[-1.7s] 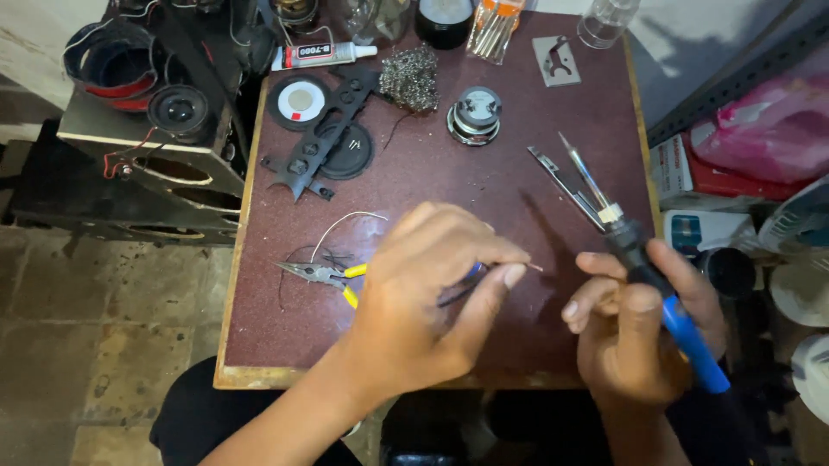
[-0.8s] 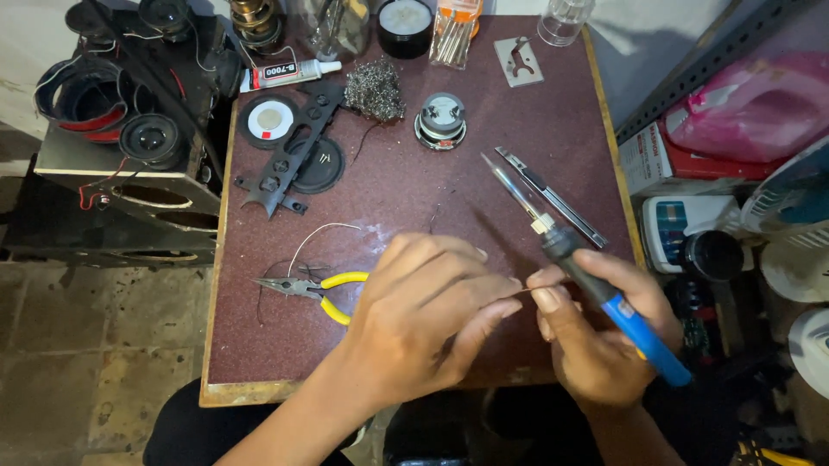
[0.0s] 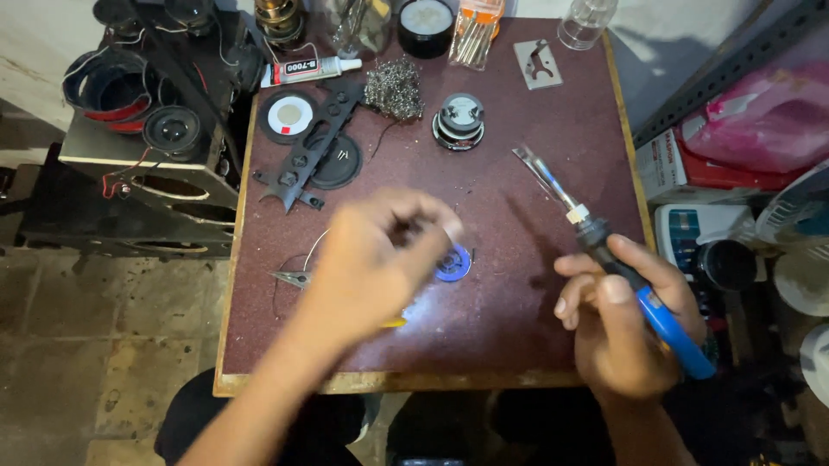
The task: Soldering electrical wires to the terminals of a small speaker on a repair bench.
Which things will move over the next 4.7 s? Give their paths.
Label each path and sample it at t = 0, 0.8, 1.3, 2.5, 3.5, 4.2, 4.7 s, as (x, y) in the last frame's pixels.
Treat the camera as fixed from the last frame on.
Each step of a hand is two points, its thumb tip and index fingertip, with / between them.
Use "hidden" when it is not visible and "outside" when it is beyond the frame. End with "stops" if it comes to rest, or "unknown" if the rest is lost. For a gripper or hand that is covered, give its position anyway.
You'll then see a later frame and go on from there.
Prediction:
blue-handled soldering iron: (605, 251) (567, 265) (565, 266) (555, 269) stops
left hand: (458, 228)/(458, 235) (434, 204)/(438, 212) (437, 204)/(439, 220) (435, 202)/(436, 220) (434, 204)/(436, 222) (433, 206)/(436, 222) (430, 206)/(430, 225)
right hand: (610, 286)/(617, 245) (587, 283)/(578, 241) (585, 280)/(573, 244) (573, 286)/(566, 248) (568, 287)/(562, 248) stops

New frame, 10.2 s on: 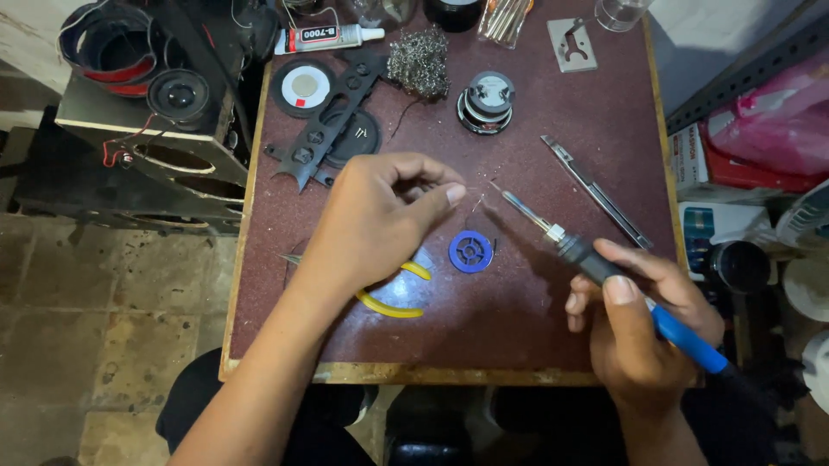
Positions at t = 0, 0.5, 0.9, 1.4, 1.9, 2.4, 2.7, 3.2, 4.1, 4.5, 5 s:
blue-handled soldering iron: (592, 263) (596, 261) (593, 265) (588, 264) (587, 265) (575, 263) (596, 260) (596, 258) (597, 258) (608, 253) (612, 243)
short dark wire: (466, 189) (470, 200) (472, 200) (475, 198) (472, 194) (471, 194) (464, 208) (415, 283) (412, 289) hidden hidden
thin white wire: hidden (325, 228) (325, 228) (325, 228) (325, 228) (325, 228) (325, 228) (325, 228) (325, 228) (325, 228) (380, 217)
left hand: (463, 190)/(465, 197) (465, 202)/(461, 205) (468, 201)/(462, 210) (470, 200)/(464, 213) (467, 194)/(459, 211) (469, 194)/(461, 213) (459, 209)/(461, 219) (456, 241)/(458, 256) (451, 242)/(449, 264) (367, 143)/(375, 133) (450, 189)/(440, 195)
right hand: (612, 279)/(606, 241) (618, 284)/(608, 244) (617, 286)/(607, 246) (608, 285)/(601, 244) (608, 285)/(597, 245) (594, 282)/(583, 244) (616, 280)/(607, 240) (617, 279)/(610, 238) (618, 280)/(612, 239) (632, 274)/(623, 233) (636, 267)/(627, 226)

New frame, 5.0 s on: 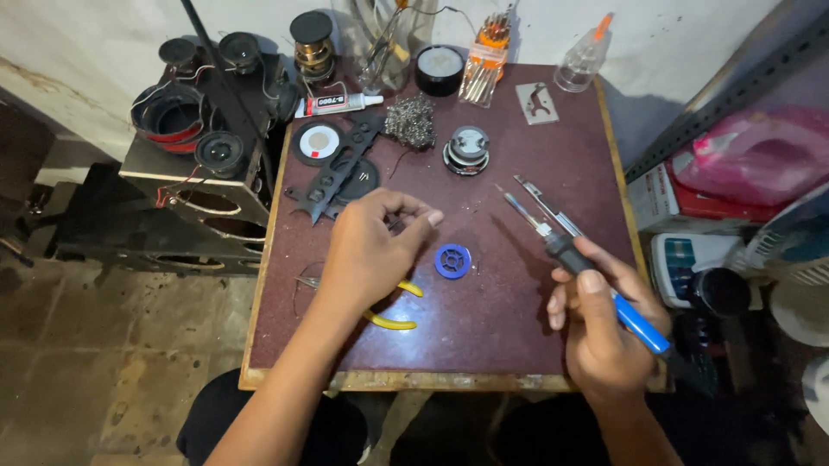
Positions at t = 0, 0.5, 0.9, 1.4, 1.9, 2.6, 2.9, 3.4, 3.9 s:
blue-handled soldering iron: (570, 256) (585, 256) (570, 260) (552, 271) (549, 273) (548, 274) (548, 274) (556, 269) (566, 266)
thin white wire: (380, 240) (423, 233) (434, 227) (450, 229) (449, 229) (448, 229) (447, 228) (447, 227) hidden
left hand: (435, 216)/(428, 221) (448, 238)/(443, 236) (455, 228)/(453, 225) (460, 230)/(461, 226) (458, 229)/(458, 226) (459, 228)/(457, 228) (459, 227)/(459, 227) (453, 228)/(454, 227) (463, 285)/(434, 239)
right hand: (589, 273)/(583, 242) (613, 268)/(591, 238) (587, 271)/(576, 243) (567, 287)/(562, 253) (563, 286)/(557, 255) (563, 288)/(556, 254) (562, 284)/(553, 254) (573, 279)/(566, 251) (581, 279)/(575, 251)

